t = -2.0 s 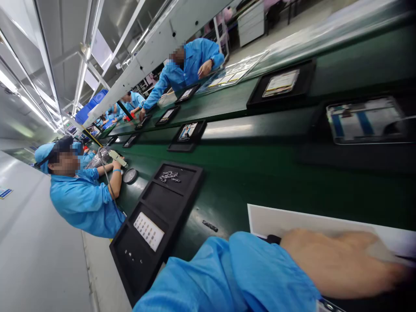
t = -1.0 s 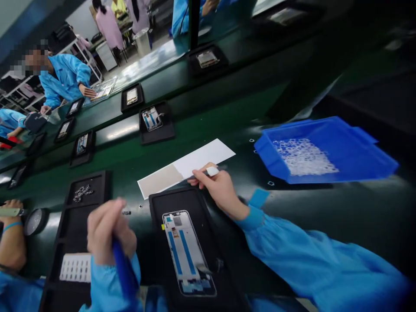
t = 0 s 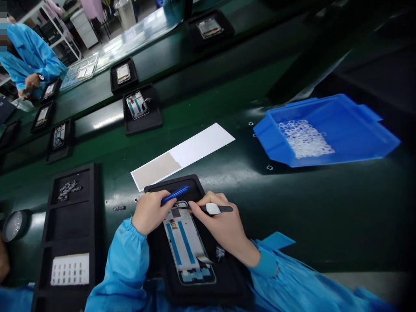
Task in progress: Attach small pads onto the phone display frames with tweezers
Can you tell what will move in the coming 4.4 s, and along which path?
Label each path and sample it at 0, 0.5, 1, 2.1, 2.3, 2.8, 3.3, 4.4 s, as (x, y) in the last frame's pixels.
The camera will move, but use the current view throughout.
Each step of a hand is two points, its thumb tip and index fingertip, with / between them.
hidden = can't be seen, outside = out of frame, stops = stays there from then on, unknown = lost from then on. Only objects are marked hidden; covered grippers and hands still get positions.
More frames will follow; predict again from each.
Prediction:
black tweezers with white wrap: (212, 209) (210, 209) (222, 206) (218, 219) (215, 214) (212, 210) (211, 210) (208, 213)
blue pen-shaped tool: (175, 194) (175, 195) (167, 191) (178, 183) (179, 183) (180, 184) (181, 185) (183, 187)
left hand: (172, 198)/(171, 206) (173, 199)/(173, 204) (166, 200)/(168, 195) (176, 193)/(175, 198) (177, 195)/(173, 201) stops
right hand: (192, 200)/(200, 213) (190, 200)/(199, 214) (200, 197)/(207, 212) (192, 205)/(204, 220) (192, 204)/(202, 217) stops

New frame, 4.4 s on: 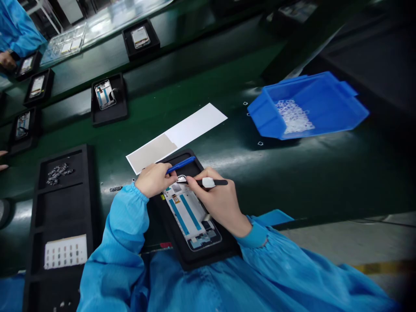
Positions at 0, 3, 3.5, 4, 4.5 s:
black tweezers with white wrap: (207, 183) (243, 133) (219, 150) (184, 129) (176, 123)
blue pen-shaped tool: (181, 165) (186, 255) (202, 228) (128, 182) (137, 181)
black tray with phone frame: (191, 213) (152, 49) stops
black tray with phone frame: (108, 98) (184, 177) (203, 195) (202, 189) (202, 189)
white sheet of adhesive pads: (177, 138) (177, 138) (177, 138) (172, 127) (175, 120)
left hand: (174, 178)/(172, 179) (165, 237)/(177, 221) (193, 227)/(200, 214) (128, 186)/(127, 181) (128, 187)/(132, 182)
right hand: (190, 175)/(196, 185) (239, 121)/(212, 123) (212, 144)/(200, 136) (187, 135)/(174, 127) (179, 132)/(174, 124)

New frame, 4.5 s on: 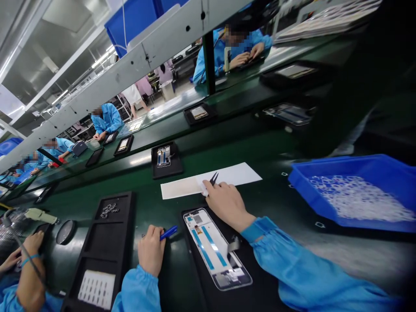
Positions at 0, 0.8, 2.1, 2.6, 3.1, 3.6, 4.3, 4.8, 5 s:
black tweezers with white wrap: (208, 185) (222, 228) (226, 228) (230, 223) (294, 206) (251, 220) (225, 236) stops
blue pen-shaped tool: (168, 233) (172, 216) (169, 228) (175, 231) (179, 216) (167, 213) (178, 222) (193, 226) (196, 226)
black tray with phone frame: (218, 253) (218, 253) (218, 253) (218, 253) (218, 253) (218, 253) (222, 269) (233, 266) (235, 267)
white sheet of adhesive pads: (207, 183) (210, 199) stops
left hand: (159, 237)/(164, 233) (192, 214)/(191, 221) (181, 214)/(188, 226) (190, 220)/(193, 225) (183, 208)/(183, 214) (180, 209)/(169, 206) (193, 222)/(183, 216) (209, 226)/(204, 226) (210, 225)/(206, 226)
right hand: (211, 195)/(206, 186) (207, 220)/(201, 212) (207, 224)/(206, 213) (213, 219)/(214, 210) (270, 196)/(275, 189) (247, 216)/(240, 212) (230, 244)/(215, 230) (224, 239)/(219, 231) (225, 240)/(219, 230)

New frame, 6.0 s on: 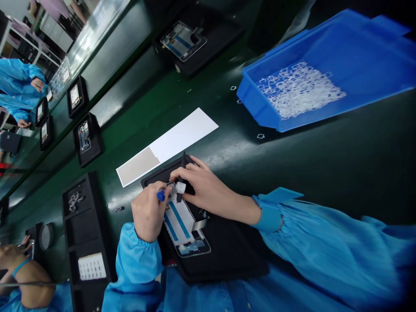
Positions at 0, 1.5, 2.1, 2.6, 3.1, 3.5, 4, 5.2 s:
black tweezers with white wrap: (181, 185) (172, 186) (177, 187) (179, 184) (179, 182) (179, 182) (179, 183) (182, 145)
blue pen-shaped tool: (162, 195) (146, 201) (142, 194) (144, 200) (146, 197) (150, 196) (155, 204) (164, 179)
left hand: (168, 188)/(166, 184) (161, 189)/(159, 190) (158, 190)/(154, 185) (158, 190)/(157, 189) (160, 190)/(158, 187) (163, 188)/(162, 186) (166, 192)/(167, 192) (157, 186)/(158, 172)
right hand: (181, 186)/(173, 183) (175, 182)/(165, 183) (177, 186)/(166, 183) (178, 186)/(168, 182) (176, 187)/(169, 181) (177, 187)/(169, 181) (177, 186)/(170, 182) (163, 151)/(166, 152)

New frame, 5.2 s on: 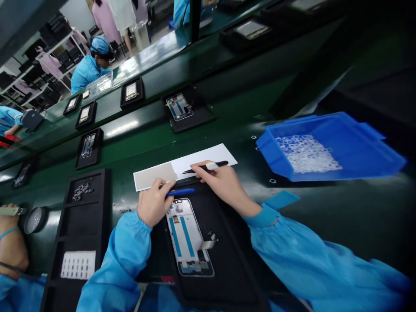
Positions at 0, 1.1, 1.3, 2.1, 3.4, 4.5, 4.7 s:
black tweezers with white wrap: (210, 166) (211, 193) (210, 196) (206, 196) (204, 200) (203, 225) (202, 223)
blue pen-shaped tool: (180, 192) (168, 187) (172, 190) (178, 192) (184, 191) (172, 222) (171, 225)
left hand: (172, 197)/(176, 184) (172, 189)/(174, 191) (175, 195)/(174, 201) (178, 196)/(176, 201) (178, 198)/(176, 199) (171, 214)/(175, 212) (172, 215)/(176, 214)
right hand: (193, 166)/(191, 169) (192, 189)/(199, 196) (189, 191)/(196, 201) (191, 193)/(196, 203) (189, 195)/(196, 204) (193, 218)/(188, 218) (192, 216)/(188, 218)

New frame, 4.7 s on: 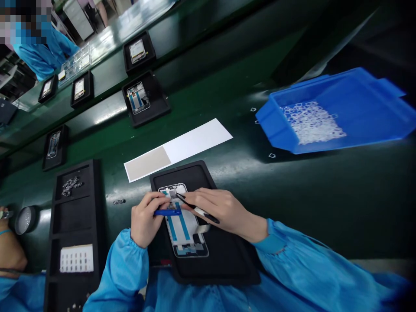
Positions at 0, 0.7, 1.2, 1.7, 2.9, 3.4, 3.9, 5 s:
black tweezers with white wrap: (199, 209) (211, 193) (184, 187) (202, 183) (222, 175) (207, 175) (194, 176) (191, 176)
blue pen-shaped tool: (167, 212) (183, 204) (184, 205) (170, 227) hidden (152, 217) (50, 139) hidden
black tray with phone frame: (190, 224) (190, 224) (190, 224) (190, 224) (185, 220) (185, 195) (68, 134) (53, 137)
left hand: (167, 202)/(171, 200) (172, 191)/(174, 191) (172, 191)/(172, 192) (166, 203)/(166, 203) unknown
right hand: (188, 202)/(184, 204) (193, 189)/(189, 189) (182, 184)/(171, 184) (181, 187)/(179, 184) (204, 171)/(204, 164) unknown

